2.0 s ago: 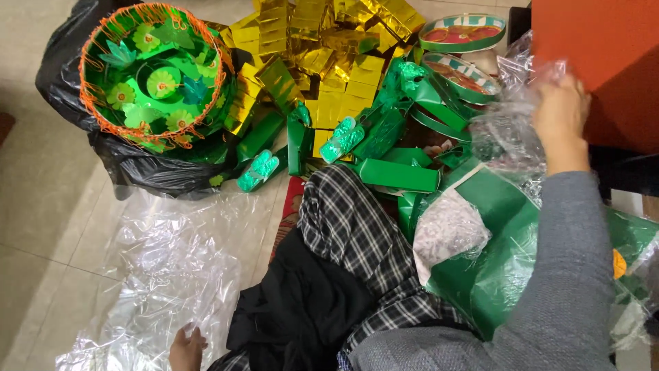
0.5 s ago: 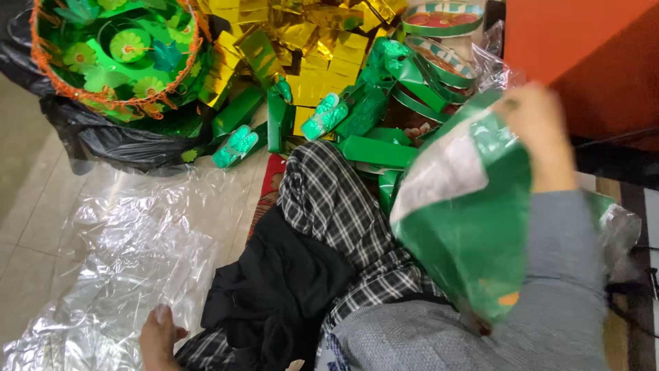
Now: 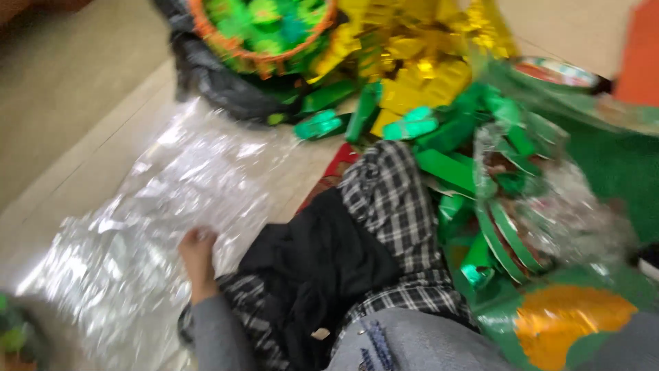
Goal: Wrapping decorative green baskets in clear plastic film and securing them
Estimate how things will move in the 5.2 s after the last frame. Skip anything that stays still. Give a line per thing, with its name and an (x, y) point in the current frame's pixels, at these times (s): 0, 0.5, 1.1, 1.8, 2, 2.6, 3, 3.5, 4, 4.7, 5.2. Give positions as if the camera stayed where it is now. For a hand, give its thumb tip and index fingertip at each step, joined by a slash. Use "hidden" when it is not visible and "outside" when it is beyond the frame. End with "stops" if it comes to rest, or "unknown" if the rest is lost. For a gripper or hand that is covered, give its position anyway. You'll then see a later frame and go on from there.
clear bag with green paper garment: hidden hidden (294, 238) (272, 229) (262, 230) (245, 225) (120, 149) (67, 174) (156, 152) (215, 162) (202, 188)
left hand: (214, 234)/(202, 225) (225, 205)/(231, 210) (200, 234)/(213, 217) (179, 240)/(181, 228) (172, 253)/(182, 243) (101, 245)/(109, 242) outside outside (188, 283)/(189, 269) (247, 221)/(244, 225) (245, 235)/(246, 238)

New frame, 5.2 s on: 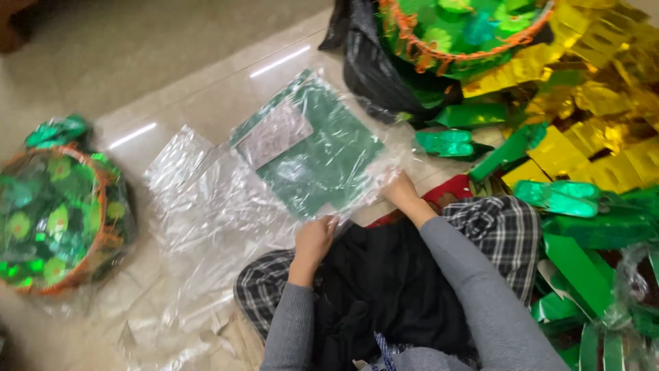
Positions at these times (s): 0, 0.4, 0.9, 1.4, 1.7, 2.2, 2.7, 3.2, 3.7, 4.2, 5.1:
clear bag with green paper garment: (311, 153) (322, 150) (318, 148) (299, 152) (291, 159) (278, 162) (284, 147) (317, 155) (334, 169) (334, 175) (288, 180)
pair of green foil shoes: (446, 143) (446, 143) (430, 148) (396, 212) (349, 163) (294, 109) (314, 98) stops
pair of green foil shoes: (508, 151) (508, 151) (508, 151) (508, 151) (508, 151) (508, 151) (508, 151) (508, 151) (483, 158) (461, 165) (370, 179)
left hand: (336, 222)/(333, 223) (334, 216)/(334, 213) (334, 211)/(330, 207) (324, 187)/(331, 183) (348, 213)/(352, 199) (340, 223)/(357, 215) (319, 225)/(341, 220) (344, 214)/(359, 214) (345, 216)/(355, 215) (350, 216)/(356, 225) (336, 233)/(329, 205)
right hand: (376, 180)/(381, 174) (471, 159)/(474, 157) (472, 151)/(471, 155) (435, 213)/(426, 207) (371, 186)/(377, 183) (294, 135)/(297, 136) (275, 122)/(284, 116) (380, 209)/(376, 207) (501, 149)/(498, 150) (469, 148)/(475, 150) (381, 169)/(385, 167)

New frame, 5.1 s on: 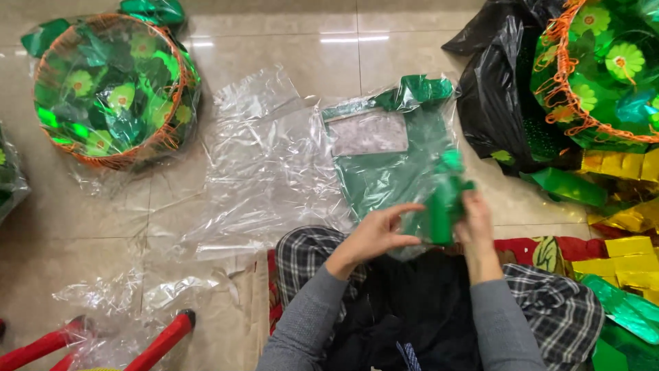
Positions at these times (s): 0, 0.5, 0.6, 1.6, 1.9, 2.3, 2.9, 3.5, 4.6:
clear bag with green paper garment: (389, 165) (400, 162) (399, 160) (407, 148) (409, 148) (410, 170) (442, 179) (438, 185) (414, 181)
pair of green foil shoes: (445, 198) (459, 277) (439, 267) (335, 128) (335, 117) stops
strip of gold foil bars: (620, 165) (620, 165) (620, 165) (620, 165) (620, 165) (620, 165) (620, 165) (645, 184) (423, 156)
left hand: (415, 241)/(420, 209) (417, 224)/(420, 220) (425, 237)/(429, 228) (422, 273)/(419, 269) (424, 262)/(421, 256) (398, 224)/(403, 216) (419, 222)/(423, 210) (416, 222)/(420, 226) (424, 224)/(435, 221)
right hand: (460, 193)/(464, 193) (469, 256)/(466, 242) (439, 234)/(437, 225) (345, 134)/(348, 131) (365, 140)/(362, 134) (474, 192)/(480, 177) (603, 209)/(591, 201) (615, 195)/(618, 194) (442, 175)/(440, 177)

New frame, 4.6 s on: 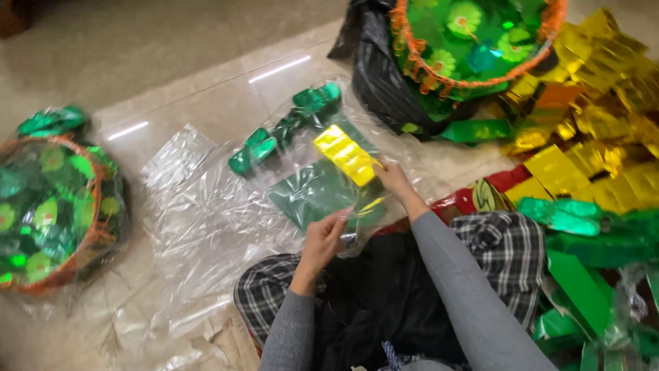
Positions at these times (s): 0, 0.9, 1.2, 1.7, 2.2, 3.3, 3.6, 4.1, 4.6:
clear bag with green paper garment: (321, 185) (359, 197) (359, 200) (356, 197) (344, 189) (316, 175) (303, 176) (312, 173) (324, 173)
strip of gold foil bars: (347, 156) (346, 150) (346, 150) (346, 150) (346, 150) (346, 150) (346, 149) (337, 143) (332, 146)
oval box with red top: hidden outside outside outside outside (302, 166) (298, 174) stops
left hand: (345, 220)/(354, 213) (345, 216)/(352, 210) (347, 220)/(353, 211) (347, 218)/(353, 211) (337, 219)/(345, 213) (344, 214)/(338, 237) (345, 211)/(342, 233) (344, 214)/(347, 228) (341, 210)/(354, 211)
right hand: (371, 165)/(372, 167) outside outside (647, 313)/outside outside (297, 204)/(299, 190) (323, 186)/(347, 156) (321, 189)/(335, 160) (419, 139)/(408, 137)

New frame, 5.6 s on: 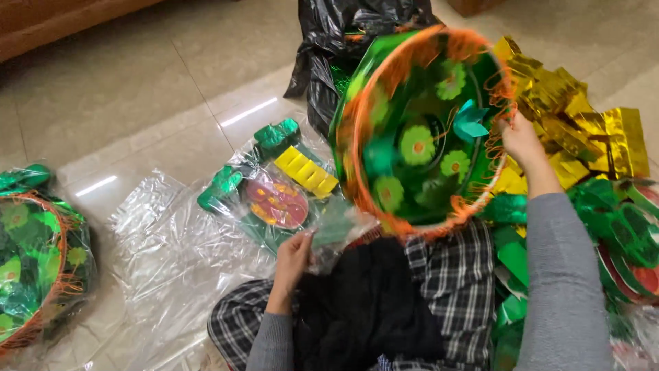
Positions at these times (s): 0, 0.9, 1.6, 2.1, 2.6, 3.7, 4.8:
clear bag with green paper garment: (288, 211) (283, 213) (283, 213) (283, 213) (286, 203) (301, 183) (286, 189)
green flowered basket with orange fringe: (424, 134) (419, 270) (417, 273) (416, 272) (405, 299) (379, 280) (378, 275)
left hand: (311, 233)/(317, 243) (323, 235)/(329, 224) (327, 235)/(333, 225) (324, 235)/(329, 231) (306, 196)/(309, 198) (330, 179)/(328, 176) (251, 231)/(250, 226)
right hand: (498, 122)/(497, 121) (426, 188)/(420, 171) (419, 236)/(422, 241) (457, 198)/(470, 200) (398, 219)/(394, 218) (361, 211)/(340, 183) (375, 208)/(363, 196)

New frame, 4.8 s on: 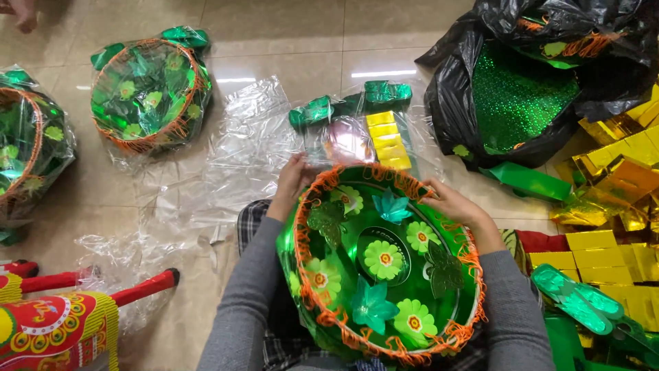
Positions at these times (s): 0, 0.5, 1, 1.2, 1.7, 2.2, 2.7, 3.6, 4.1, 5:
clear bag with green paper garment: (352, 139) (334, 144) (325, 151) (325, 151) (357, 160) (353, 156) (341, 146) (349, 146) (348, 143) (335, 138)
green flowered basket with orange fringe: (385, 262) (404, 241) (406, 203) (410, 197) (383, 165) (362, 147) (346, 134) (359, 134) (356, 132) (337, 127)
left hand: (305, 157)/(307, 153) (316, 192)/(321, 187) (330, 212)/(330, 209) (341, 223)/(339, 221) (374, 242)/(371, 243) (373, 246)/(371, 245) (364, 205)/(364, 198) (387, 154)/(398, 141) (405, 167)/(410, 146) (374, 169)/(374, 170)
right hand: (421, 201)/(417, 185) (460, 202)/(455, 180) (476, 211)/(485, 201) (483, 213)/(498, 207) (428, 195)/(452, 206) (387, 196)/(392, 196) (379, 204)/(386, 191) (403, 199)/(408, 191) (406, 187)/(408, 184) (399, 172)/(406, 167)

